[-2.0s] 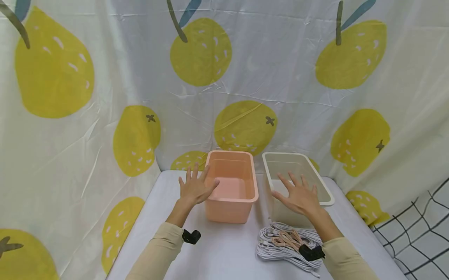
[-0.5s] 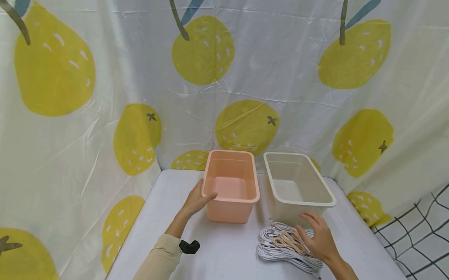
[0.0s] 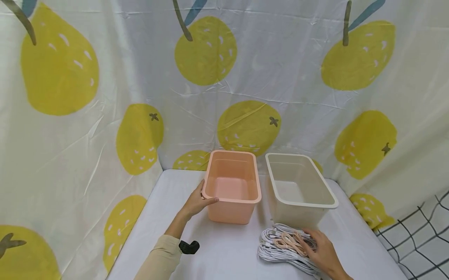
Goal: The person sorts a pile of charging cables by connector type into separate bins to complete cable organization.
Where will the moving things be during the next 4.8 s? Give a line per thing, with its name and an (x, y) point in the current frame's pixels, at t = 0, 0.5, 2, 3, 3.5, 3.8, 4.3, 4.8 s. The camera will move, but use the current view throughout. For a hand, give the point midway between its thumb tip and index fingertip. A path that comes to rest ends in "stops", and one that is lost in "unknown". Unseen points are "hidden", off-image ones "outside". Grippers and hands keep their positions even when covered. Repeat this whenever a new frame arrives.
small pink coiled cable: (300, 242) (301, 242) (298, 225) (281, 177) (272, 170) (263, 164) (248, 157) (240, 153)
right hand: (306, 236) (306, 243) (300, 225) (283, 179) (274, 171) (266, 165) (251, 157) (244, 153)

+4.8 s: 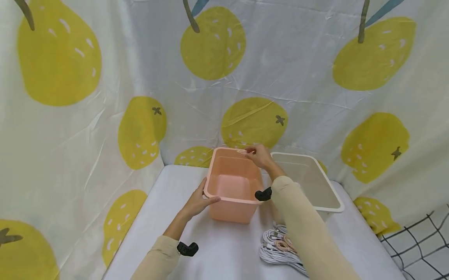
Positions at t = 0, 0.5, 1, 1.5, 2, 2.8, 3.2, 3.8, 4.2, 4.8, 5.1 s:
small pink coiled cable: (246, 152) (233, 182) stops
right hand: (249, 152) (251, 153) (254, 155) (260, 162) (268, 167) (283, 181) (292, 192) (302, 214) (304, 231) (301, 248) (301, 250)

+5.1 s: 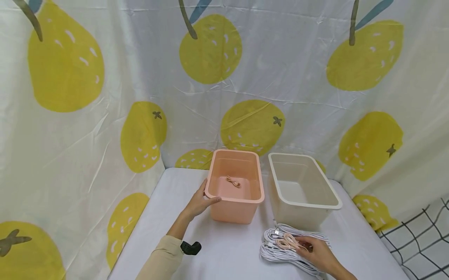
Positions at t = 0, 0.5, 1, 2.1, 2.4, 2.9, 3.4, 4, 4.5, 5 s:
small pink coiled cable: (295, 243) (297, 236) (292, 223) (281, 180) (272, 169) (263, 159) (246, 160) (239, 187) stops
right hand: (300, 247) (303, 240) (299, 226) (286, 181) (279, 171) (268, 161) (256, 150) (256, 154) (262, 158) (271, 167)

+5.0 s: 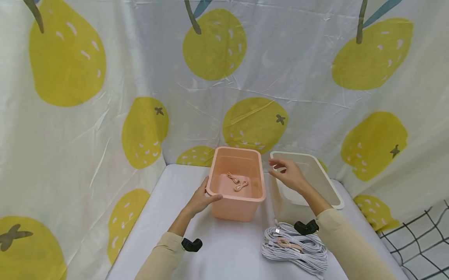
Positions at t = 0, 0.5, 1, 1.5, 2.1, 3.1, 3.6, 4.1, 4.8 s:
small pink coiled cable: (290, 245) (290, 245) (290, 245) (290, 245) (290, 245) (289, 244) (290, 238) (291, 228) (287, 207)
right hand: (274, 166) (283, 174) (288, 188) (290, 206) (292, 233) (294, 248) (294, 242) (295, 232) (291, 210)

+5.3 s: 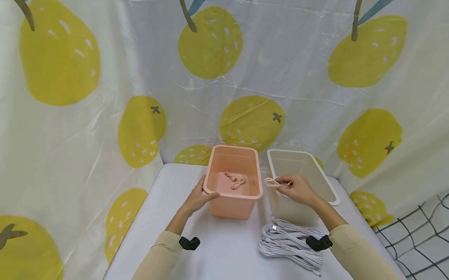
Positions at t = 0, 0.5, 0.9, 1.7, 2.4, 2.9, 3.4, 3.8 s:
small pink coiled cable: (277, 184) (270, 169) (259, 158) (242, 192) stops
left hand: (216, 183) (216, 184) (216, 184) (216, 184) (216, 184) (218, 183) (219, 181) (221, 174)
right hand: (281, 186) (272, 171) (263, 161) (249, 148) (252, 148) (259, 152) (270, 157) (281, 162)

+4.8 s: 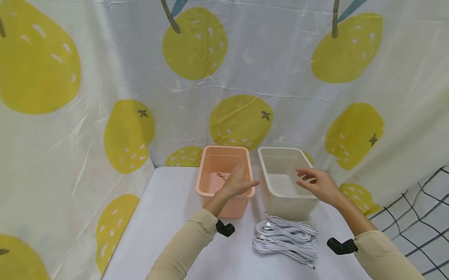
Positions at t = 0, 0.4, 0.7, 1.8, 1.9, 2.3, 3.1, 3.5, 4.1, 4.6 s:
white coiled cable: (290, 226) (290, 226) (290, 226) (290, 226) (290, 226) (289, 224) (288, 222) (291, 216) (298, 214) (304, 205)
left hand: (258, 171) (275, 178) (284, 184) (281, 188) stops
right hand: (301, 177) (308, 189) (307, 203) (303, 226) (303, 226) (298, 226) (299, 226) (304, 221) (313, 217) (320, 209)

